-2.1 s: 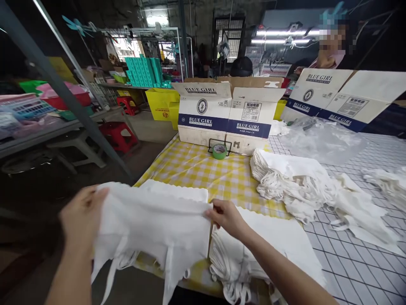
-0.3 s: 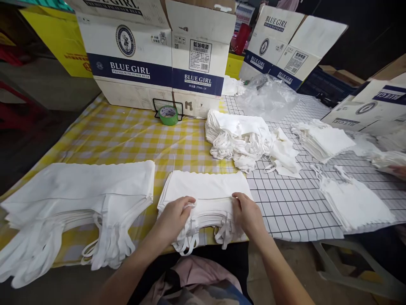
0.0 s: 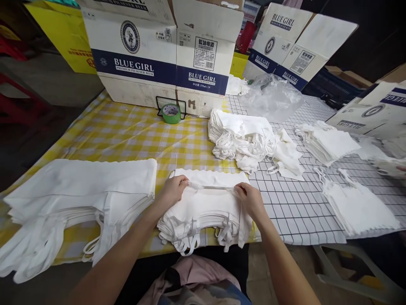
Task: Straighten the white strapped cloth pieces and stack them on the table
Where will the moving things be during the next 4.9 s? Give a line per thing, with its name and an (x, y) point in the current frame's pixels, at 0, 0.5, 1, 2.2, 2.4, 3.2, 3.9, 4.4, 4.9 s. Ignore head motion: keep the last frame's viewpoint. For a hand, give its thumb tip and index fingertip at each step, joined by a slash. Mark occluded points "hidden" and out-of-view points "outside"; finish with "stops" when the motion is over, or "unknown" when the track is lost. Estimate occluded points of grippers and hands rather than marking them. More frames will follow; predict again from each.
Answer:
white strapped cloth piece: (209, 182) (210, 182) (208, 193) (212, 194) (211, 190) (210, 191) (212, 181) (50, 269) (93, 196)
left hand: (189, 181)/(190, 187) (188, 183)/(190, 186) (165, 231)/(176, 225) (174, 242)/(177, 230) (171, 204)/(169, 201) (179, 171)/(177, 171) (174, 165)/(175, 170) unknown
right hand: (238, 187)/(235, 191) (238, 189)/(236, 190) (273, 215)/(267, 210) (263, 242)/(258, 242) (262, 204)/(258, 205) (244, 176)/(245, 177) (259, 167)/(260, 172) (222, 208)/(223, 205) (145, 170)/(147, 171)

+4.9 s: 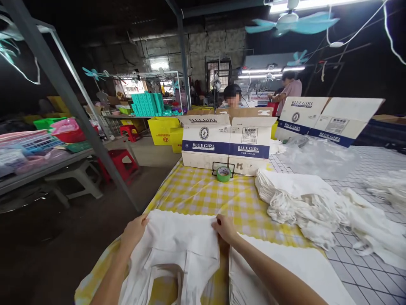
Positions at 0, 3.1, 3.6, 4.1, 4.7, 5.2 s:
stack of white strapped cloths: (174, 267) hidden outside (291, 179) stops

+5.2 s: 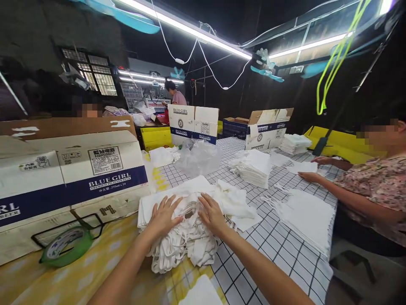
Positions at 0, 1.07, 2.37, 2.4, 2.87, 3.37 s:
left hand: (180, 216)/(181, 198) outside outside outside outside outside
right hand: (200, 212)/(199, 198) outside outside outside outside outside

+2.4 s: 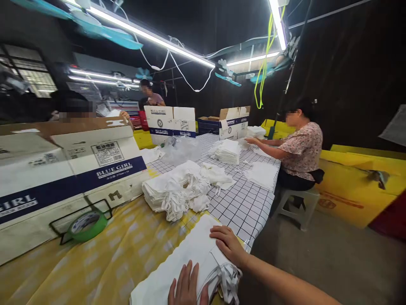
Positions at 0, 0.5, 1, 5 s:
left hand: (197, 282)/(197, 264) (202, 284)/(198, 265) (203, 288)/(200, 266) (199, 293)/(198, 272)
right hand: (218, 240)/(210, 236) (220, 240)/(213, 237) (223, 240)/(218, 237) (209, 178)/(208, 179)

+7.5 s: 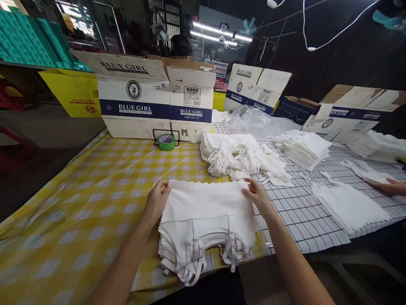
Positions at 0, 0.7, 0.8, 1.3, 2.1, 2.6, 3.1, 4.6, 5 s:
white strapped cloth piece: (208, 207) (214, 182) (211, 213) (212, 230) (210, 234) (211, 243) (220, 239) (216, 185) (215, 210)
left hand: (173, 187)/(172, 188) (156, 183)/(160, 178) (156, 224)/(164, 218) (161, 257)/(171, 251) (154, 271)/(168, 257) (149, 281)/(161, 271) (139, 194)/(136, 184) (150, 158)/(152, 154) (130, 168)/(133, 169)
right hand: (244, 188)/(244, 180) (266, 185)/(260, 168) (264, 216)/(255, 201) (264, 247)/(261, 246) (263, 254)/(260, 254) (275, 259)/(271, 259) (307, 200)/(300, 203) (290, 160)/(279, 169) (304, 161)/(295, 169)

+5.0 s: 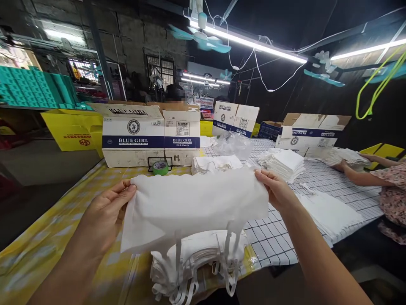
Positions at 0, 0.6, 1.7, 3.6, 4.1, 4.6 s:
white strapped cloth piece: (197, 210) (198, 220) (199, 179) (63, 292) (90, 259) (83, 252)
left hand: (138, 186)/(138, 188) (166, 209)/(166, 209) (154, 179)/(156, 178) outside (31, 244)/(37, 243) (103, 238)/(106, 232)
right hand: (257, 172)/(254, 179) (227, 201)/(233, 207) (246, 173)/(245, 178) (142, 230)/(147, 237) (149, 216)/(149, 220) (200, 205)/(200, 203)

